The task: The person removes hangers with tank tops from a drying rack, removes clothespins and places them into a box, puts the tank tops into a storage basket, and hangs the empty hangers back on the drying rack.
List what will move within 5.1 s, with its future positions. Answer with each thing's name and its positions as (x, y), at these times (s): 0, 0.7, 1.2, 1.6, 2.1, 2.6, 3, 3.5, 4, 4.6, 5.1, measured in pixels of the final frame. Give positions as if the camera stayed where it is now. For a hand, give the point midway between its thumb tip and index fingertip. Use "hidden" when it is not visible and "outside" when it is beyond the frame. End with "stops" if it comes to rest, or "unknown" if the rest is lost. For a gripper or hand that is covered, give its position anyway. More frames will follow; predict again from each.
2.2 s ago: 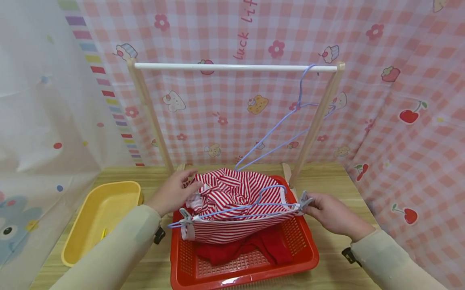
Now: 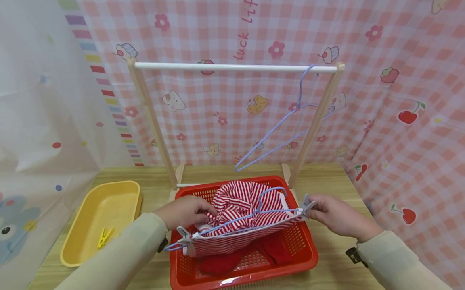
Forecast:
blue wire hanger: (254, 214) (252, 208) (251, 205) (250, 203) (249, 198) (248, 195) (247, 194) (245, 191) (244, 191) stops
gray clothespin: (184, 239) (185, 227) (185, 222) (185, 219) (185, 212) (183, 207) (181, 204) (179, 203) stops
gray clothespin: (307, 208) (305, 207) (304, 205) (305, 204) (303, 202) (301, 201) (299, 200) (298, 199) (297, 198) stops
left hand: (214, 214) (210, 216) (194, 196) (183, 188) (183, 190) (188, 200) (187, 203) (185, 201) (183, 200) stops
right hand: (298, 211) (297, 211) (296, 209) (296, 209) (295, 207) (293, 206) (291, 203) (291, 202) (291, 201) (289, 201) (287, 202)

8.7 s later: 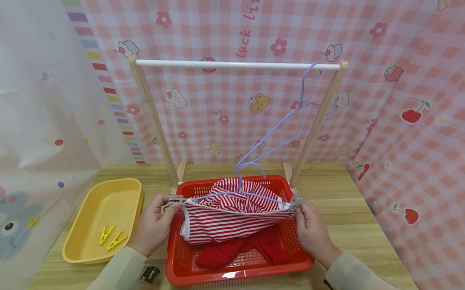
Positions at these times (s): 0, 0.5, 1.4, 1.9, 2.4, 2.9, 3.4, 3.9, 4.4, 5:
gray clothespin: (175, 201) (173, 200) (160, 197) (141, 197) (126, 198) (120, 204) (122, 213) (123, 222) (124, 230) (124, 231)
left hand: (181, 198) (177, 197) (164, 194) (148, 194) (136, 194) (130, 199) (129, 210) (132, 218) (132, 224) (133, 226)

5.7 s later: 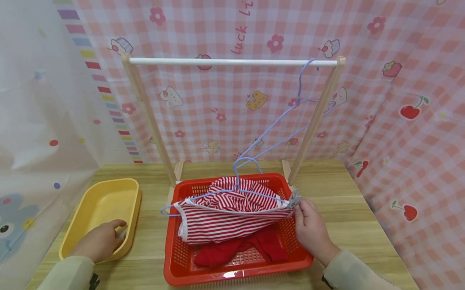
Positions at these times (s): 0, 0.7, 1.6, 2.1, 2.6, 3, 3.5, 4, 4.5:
red and white striped tank top: (232, 213) (232, 213) (231, 213) (233, 213) (245, 209) (207, 204) (211, 206) (218, 206) (221, 206)
blue wire hanger: (237, 190) (231, 189) (226, 189) stops
left hand: (130, 226) (128, 218) (176, 206) (216, 208) (248, 205) (264, 199) (277, 195) (283, 193) (287, 193)

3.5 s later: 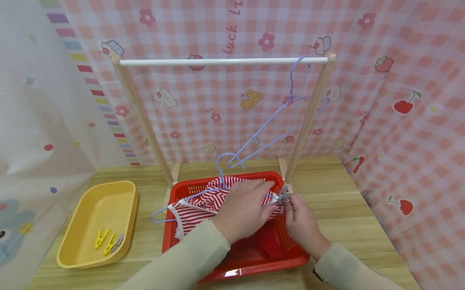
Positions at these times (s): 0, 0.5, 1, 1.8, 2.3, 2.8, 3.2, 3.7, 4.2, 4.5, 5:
red and white striped tank top: (207, 206) (215, 206) stops
left hand: (272, 193) (279, 191) (283, 191) (280, 197) stops

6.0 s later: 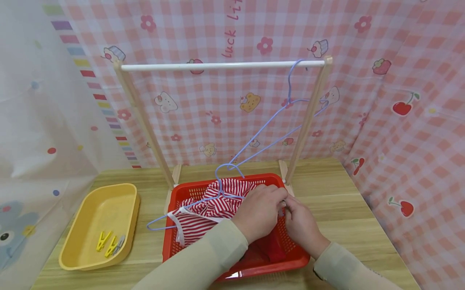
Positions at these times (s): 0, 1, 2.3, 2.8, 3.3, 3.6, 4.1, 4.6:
red and white striped tank top: (217, 209) (217, 209) (216, 208) (210, 206) (232, 186) (255, 212) (244, 211) (232, 213)
gray clothespin: hidden hidden (277, 197) (266, 202) (256, 205) (249, 209) (231, 217) hidden
left hand: (280, 200) (279, 200) (277, 198) (266, 202) (256, 206) (251, 209) (237, 214) (215, 210)

